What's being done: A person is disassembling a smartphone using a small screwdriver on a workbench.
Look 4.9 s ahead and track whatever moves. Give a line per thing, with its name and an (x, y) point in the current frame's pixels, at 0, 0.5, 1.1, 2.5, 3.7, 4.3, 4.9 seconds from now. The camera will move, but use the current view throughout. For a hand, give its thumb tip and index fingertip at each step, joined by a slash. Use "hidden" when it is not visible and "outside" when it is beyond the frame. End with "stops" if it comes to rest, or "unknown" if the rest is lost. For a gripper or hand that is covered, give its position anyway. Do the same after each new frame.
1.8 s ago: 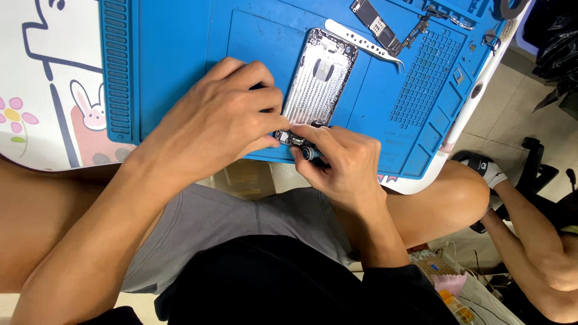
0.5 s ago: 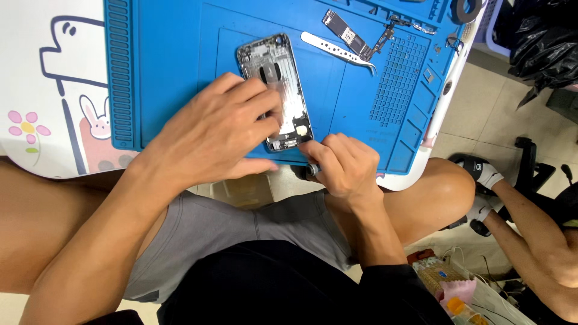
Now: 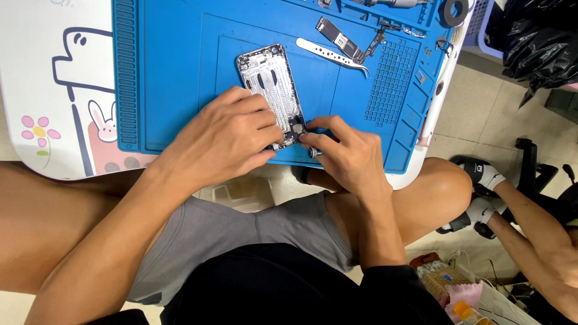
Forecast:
opened silver smartphone housing: (273, 97) (270, 98) (315, 147) (323, 113) (301, 155) (303, 176) (300, 180)
light blue precision screwdriver: (314, 152) (312, 158) (371, 195) (337, 187) (370, 146) (341, 156) (339, 164)
left hand: (275, 149)/(269, 140) (279, 143)/(270, 143) (313, 158)/(309, 161) (298, 136)/(304, 116) (300, 130)/(309, 96) (305, 155)/(315, 130) (303, 159)/(314, 134)
right hand: (331, 136)/(305, 137) (319, 131)/(299, 137) (339, 164)/(343, 163) (304, 179)/(317, 156) (331, 144)/(330, 132) (312, 152)/(313, 156) (310, 152)/(310, 158)

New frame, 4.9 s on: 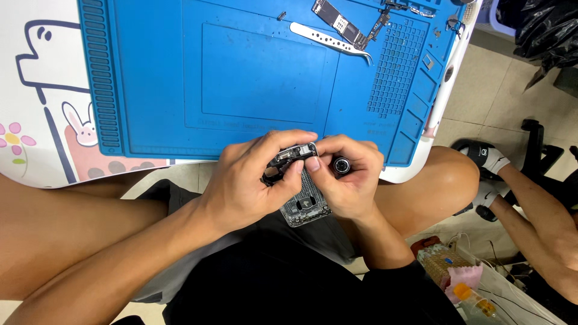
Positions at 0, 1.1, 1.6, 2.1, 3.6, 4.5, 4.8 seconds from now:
opened silver smartphone housing: (298, 184) (296, 185) (295, 186) (292, 185) (292, 186) (270, 138) (269, 140)
light blue precision screwdriver: (340, 165) (337, 164) (342, 167) (340, 164) (336, 164) (452, 108) (452, 104)
left hand: (300, 162)/(312, 134) (297, 158)/(305, 137) (294, 157)/(305, 138) (293, 155)/(303, 138) (294, 156)/(301, 138) (271, 100)/(279, 84) (274, 101)/(276, 85)
right hand: (309, 153)/(309, 158) (304, 150)/(303, 156) (306, 157)/(304, 158) (303, 159)/(301, 154) (301, 156)/(301, 156) (459, 109)/(475, 90) (436, 99)/(495, 88)

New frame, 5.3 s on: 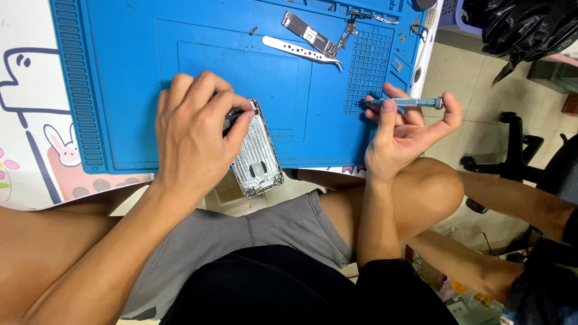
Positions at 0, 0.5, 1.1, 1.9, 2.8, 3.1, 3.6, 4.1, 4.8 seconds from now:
light blue precision screwdriver: (405, 103) (403, 101) (379, 107) (300, 87) (412, 104) (416, 107) (415, 107) (447, 109) (440, 107)
left hand: (250, 108)/(242, 111) (248, 105)/(242, 109) (251, 108)/(243, 108) (251, 108)/(243, 110) (332, 132)/(336, 116) (373, 126)/(380, 117) (384, 120)/(386, 118) (365, 100)/(365, 95) (364, 105)/(372, 96)
right hand: (391, 98)/(442, 97) (392, 96)/(442, 95) (368, 104)/(425, 97) (284, 90)/(336, 60) (409, 102)/(452, 90) (417, 107)/(463, 94) (416, 108)/(457, 95) (451, 107)/(483, 99) (441, 105)/(476, 95)

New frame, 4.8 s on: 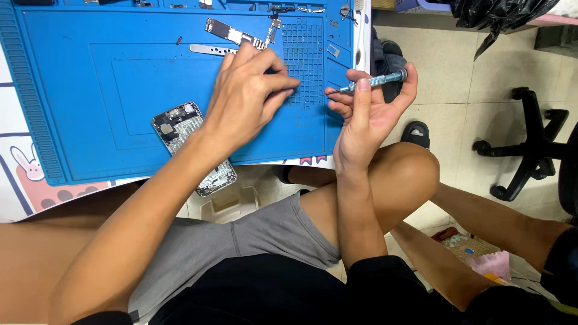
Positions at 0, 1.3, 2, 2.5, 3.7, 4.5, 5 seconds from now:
light blue precision screwdriver: (370, 83) (336, 88) (247, 102) (246, 104) (328, 94) (352, 88) (354, 81)
left hand: (294, 93)/(299, 82) (161, 106)/(160, 101) (173, 124)/(178, 123) (173, 123)/(183, 118) (228, 128)/(226, 133) (310, 108)/(308, 103) (294, 104)/(294, 100)
right hand: (366, 80)/(406, 65) (325, 86)/(369, 72) (238, 103)/(270, 76) (236, 104)/(269, 76) (321, 94)/(365, 72) (344, 84)/(381, 63) (346, 77)/(386, 59)

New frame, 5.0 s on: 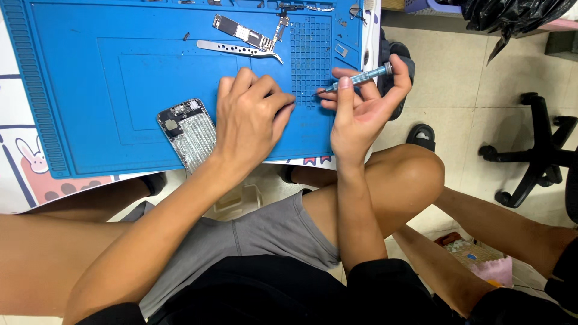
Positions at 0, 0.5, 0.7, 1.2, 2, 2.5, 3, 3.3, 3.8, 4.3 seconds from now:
light blue precision screwdriver: (356, 80) (343, 78) (342, 77) (336, 83) (303, 102) (247, 102) (254, 102) (252, 103) (253, 103) (281, 138)
left hand: (295, 102)/(294, 98) (290, 108)/(285, 94) (288, 109)/(284, 103) (281, 112)/(280, 100) (187, 126)/(167, 98) (190, 124)/(186, 116) (193, 131)/(193, 123) (204, 133)/(195, 126) (200, 131)/(197, 133) (212, 156)/(208, 149)
right hand: (348, 76)/(389, 58) (334, 76)/(374, 56) (334, 74)/(372, 55) (326, 79)/(363, 59) (295, 100)/(333, 76) (240, 102)/(272, 76) (248, 105)/(289, 71) (244, 107)/(285, 72) (243, 107)/(286, 73) (276, 144)/(335, 122)

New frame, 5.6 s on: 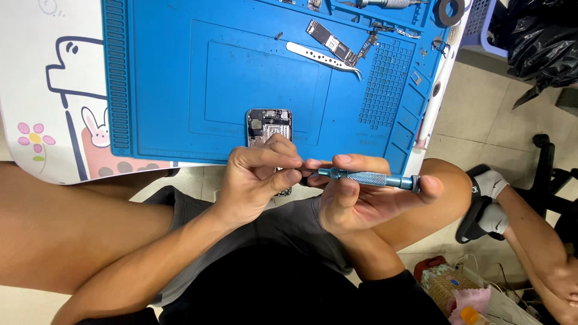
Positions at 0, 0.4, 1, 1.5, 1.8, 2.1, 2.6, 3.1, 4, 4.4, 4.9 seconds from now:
light blue precision screwdriver: (367, 179) (365, 173) (332, 116) (310, 112) (307, 112) (305, 113) (292, 120) (289, 120) (291, 121) (299, 119) (299, 124)
left hand: (298, 176)/(298, 166) (301, 178)/(300, 152) (280, 126)/(268, 104) (272, 119)/(267, 109) (272, 119)/(264, 109) (270, 118)/(264, 110) (272, 120)/(266, 111) (273, 117)/(270, 119) (275, 120)/(273, 118) (274, 114)/(273, 111) (267, 99)/(260, 121)
right hand: (353, 179)/(422, 185) (355, 177)/(422, 177) (323, 118)/(372, 105) (301, 113)/(333, 102) (300, 112)/(328, 102) (298, 115)/(322, 106) (293, 120)/(297, 120) (299, 122)/(300, 119) (297, 123)/(300, 118) (305, 124)/(314, 113) (304, 127)/(313, 122)

